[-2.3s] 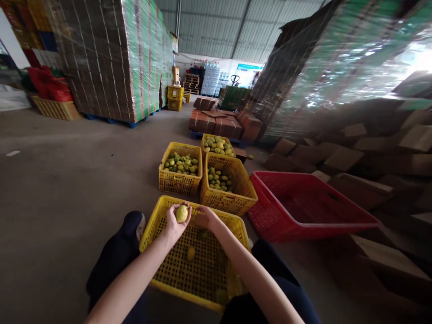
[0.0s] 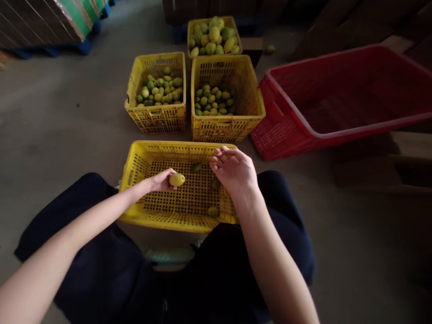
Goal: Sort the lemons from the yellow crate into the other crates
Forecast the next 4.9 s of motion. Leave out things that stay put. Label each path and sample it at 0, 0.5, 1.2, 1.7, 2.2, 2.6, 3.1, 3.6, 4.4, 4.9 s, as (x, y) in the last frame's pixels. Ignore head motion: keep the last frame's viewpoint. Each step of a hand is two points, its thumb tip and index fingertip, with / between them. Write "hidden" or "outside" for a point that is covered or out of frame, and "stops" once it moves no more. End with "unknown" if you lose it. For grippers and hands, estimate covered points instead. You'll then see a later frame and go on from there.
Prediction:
yellow lemon: (177, 180) (141, 188) (124, 173) (129, 179) (144, 140) (128, 144) (87, 150) (57, 155) (117, 153) (118, 152)
greenish lemon: (215, 183) hidden hidden (178, 134) (199, 130) (194, 135) (171, 141) (173, 143) (168, 148) (170, 146)
left hand: (177, 172)/(183, 178) (152, 181)/(159, 187) (139, 175)/(149, 176) (147, 160)/(156, 165) (161, 136)/(168, 135) (163, 149)/(163, 136) (148, 152)/(136, 134) (148, 159)/(141, 136) (140, 134)/(157, 146) (144, 136)/(154, 142)
right hand: (223, 151)/(225, 147) (200, 175)/(200, 172) (200, 182)/(200, 180) (179, 120)/(169, 137) (196, 127)/(195, 131) (188, 139)/(190, 130) (156, 155)/(175, 133) (166, 155)/(167, 133) (165, 136)/(166, 147) (167, 137)/(164, 146)

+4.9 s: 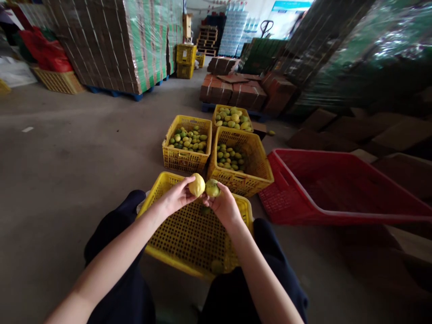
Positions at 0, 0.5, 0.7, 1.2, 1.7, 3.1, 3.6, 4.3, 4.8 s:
yellow lemon: (196, 185) (188, 189) (187, 194) (189, 198) (204, 195) (205, 197) (208, 201) (207, 198) (211, 198)
greenish lemon: (212, 188) (214, 193) (211, 187) (188, 184) (182, 185) (187, 186) (187, 187) (184, 181) (187, 184)
left hand: (196, 175)/(200, 181) (190, 176)/(195, 179) (190, 180)/(192, 181) (185, 176)/(194, 180) (176, 164)/(185, 180) (186, 179)/(190, 180) (189, 175)/(191, 177) (183, 173)/(185, 175) (188, 176)/(194, 179)
right hand: (215, 181)/(208, 187) (216, 181)/(211, 189) (207, 183)/(208, 182) (183, 202)/(187, 185) (194, 201)/(206, 188) (203, 187)/(200, 188) (207, 189)/(206, 190) (211, 192)/(210, 192) (212, 186)/(209, 191)

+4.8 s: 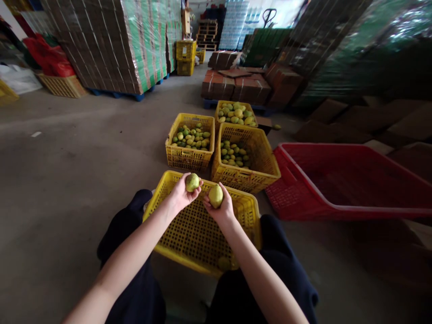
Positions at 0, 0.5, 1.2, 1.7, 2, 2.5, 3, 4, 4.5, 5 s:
greenish lemon: (192, 183) (192, 183) (191, 185) (192, 190) (193, 192) (190, 181) (193, 185) (192, 191) (191, 184) (194, 185)
right hand: (217, 184)/(214, 189) (213, 184)/(207, 186) (212, 181)/(207, 189) (213, 178)/(209, 185) (213, 179)/(209, 189) (214, 181)/(209, 180) (212, 183)/(207, 182) (212, 184)/(207, 192) (214, 184)/(207, 184) (213, 183)/(210, 187)

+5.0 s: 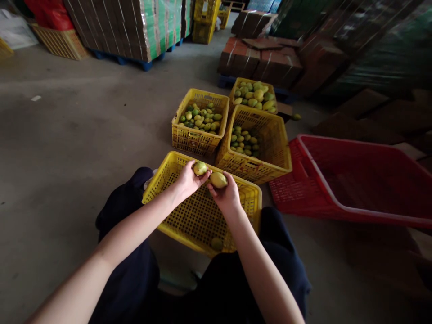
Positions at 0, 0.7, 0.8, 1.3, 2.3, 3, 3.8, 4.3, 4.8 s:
yellow lemon: (218, 180) (223, 186) (223, 187) (221, 176) (218, 182) (217, 182) (217, 183) (216, 179) (222, 184)
greenish lemon: (200, 168) (198, 173) (199, 175) (197, 167) (195, 163) (193, 161) (198, 168) (197, 167) (197, 173)
left hand: (196, 161)/(204, 161) (202, 157)/(210, 158) (203, 158)/(211, 158) (195, 152)/(199, 156) (194, 151)/(198, 155) (189, 151)/(199, 155) (202, 154)/(204, 158) (196, 159)/(200, 158) (200, 156)/(206, 163)

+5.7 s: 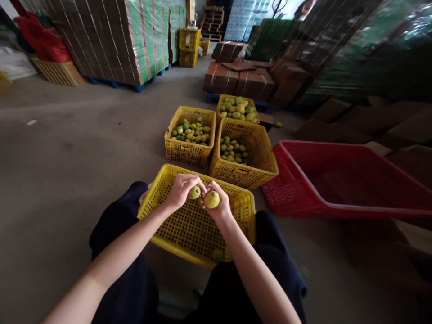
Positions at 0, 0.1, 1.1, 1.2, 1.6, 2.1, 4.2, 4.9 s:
yellow lemon: (212, 200) (212, 199) (236, 194) (234, 198) (223, 193) (209, 195) (236, 191) (246, 186)
greenish lemon: (194, 193) (194, 192) (190, 178) (192, 178) (189, 178) (184, 175) (200, 173) (202, 172)
left hand: (200, 179)/(201, 190) (200, 178)/(200, 189) (189, 166)/(190, 170) (192, 169)/(195, 172) (188, 169)/(194, 172) (185, 166)/(189, 169) (196, 163)/(206, 176) (211, 180)/(199, 167)
right hand: (209, 178)/(208, 191) (210, 178)/(208, 191) (240, 186)/(237, 186) (239, 188)/(237, 190) (225, 184)/(221, 188) (206, 183)/(208, 186) (240, 184)/(235, 189) (238, 187)/(247, 182)

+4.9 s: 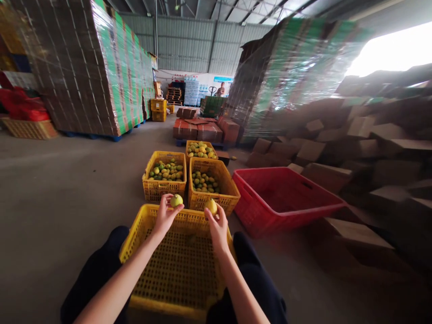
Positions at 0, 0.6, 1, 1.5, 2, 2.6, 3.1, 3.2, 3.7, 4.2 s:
yellow lemon: (211, 208) (200, 209) (196, 208) (195, 209) (193, 212) (197, 218) (197, 216) (198, 215) (194, 216) (194, 214)
greenish lemon: (176, 202) (187, 206) (183, 205) (184, 205) (183, 207) stops
left hand: (184, 207)/(173, 198) (192, 213)/(187, 202) (181, 202)/(180, 203) (183, 202)/(182, 199) (184, 205)/(183, 203) (192, 216)/(188, 212) (187, 212)/(184, 205) stops
right hand: (205, 209)/(211, 204) (194, 216)/(204, 202) (198, 211)/(199, 206) (199, 211)/(197, 208) (196, 212)/(194, 208) (185, 222)/(194, 213) (189, 221)/(192, 208) (190, 222)/(193, 205) (218, 206)/(193, 205) (219, 205)/(194, 203)

